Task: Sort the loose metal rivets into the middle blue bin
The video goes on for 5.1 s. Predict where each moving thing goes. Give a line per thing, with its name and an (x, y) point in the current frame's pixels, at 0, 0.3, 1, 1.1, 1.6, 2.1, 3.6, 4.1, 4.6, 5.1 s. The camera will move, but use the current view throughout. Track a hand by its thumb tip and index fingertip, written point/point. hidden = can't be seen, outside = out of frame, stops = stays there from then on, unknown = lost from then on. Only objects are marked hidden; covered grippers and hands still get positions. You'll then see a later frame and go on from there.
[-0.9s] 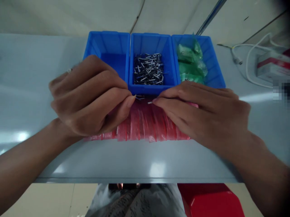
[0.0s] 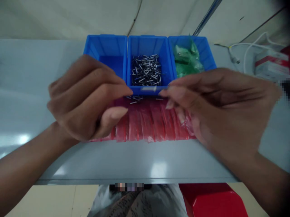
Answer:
silver metal rivet: hidden hidden (141, 102) (143, 103) (146, 100) (144, 104) hidden (147, 101) (143, 108) hidden
left hand: (117, 112)/(127, 96) (116, 99)/(126, 94) (128, 105)/(137, 92) (131, 109)/(140, 96) (131, 112)/(136, 95) (137, 121)/(145, 112) (135, 110)/(134, 99) (132, 107)/(134, 97) (127, 120)/(127, 107) (119, 100)/(125, 97)

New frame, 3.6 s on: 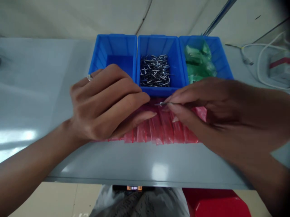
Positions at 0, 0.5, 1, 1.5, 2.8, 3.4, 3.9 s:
silver metal rivet: hidden (160, 103) (159, 110) hidden hidden hidden hidden
silver metal rivet: hidden hidden hidden hidden (158, 102) (155, 110) hidden
left hand: (146, 111)/(146, 100) (142, 108)/(146, 98) (140, 123)/(137, 108) (129, 100)/(136, 98) (132, 104)/(146, 98) (144, 121)/(151, 84) (117, 110)/(129, 109)

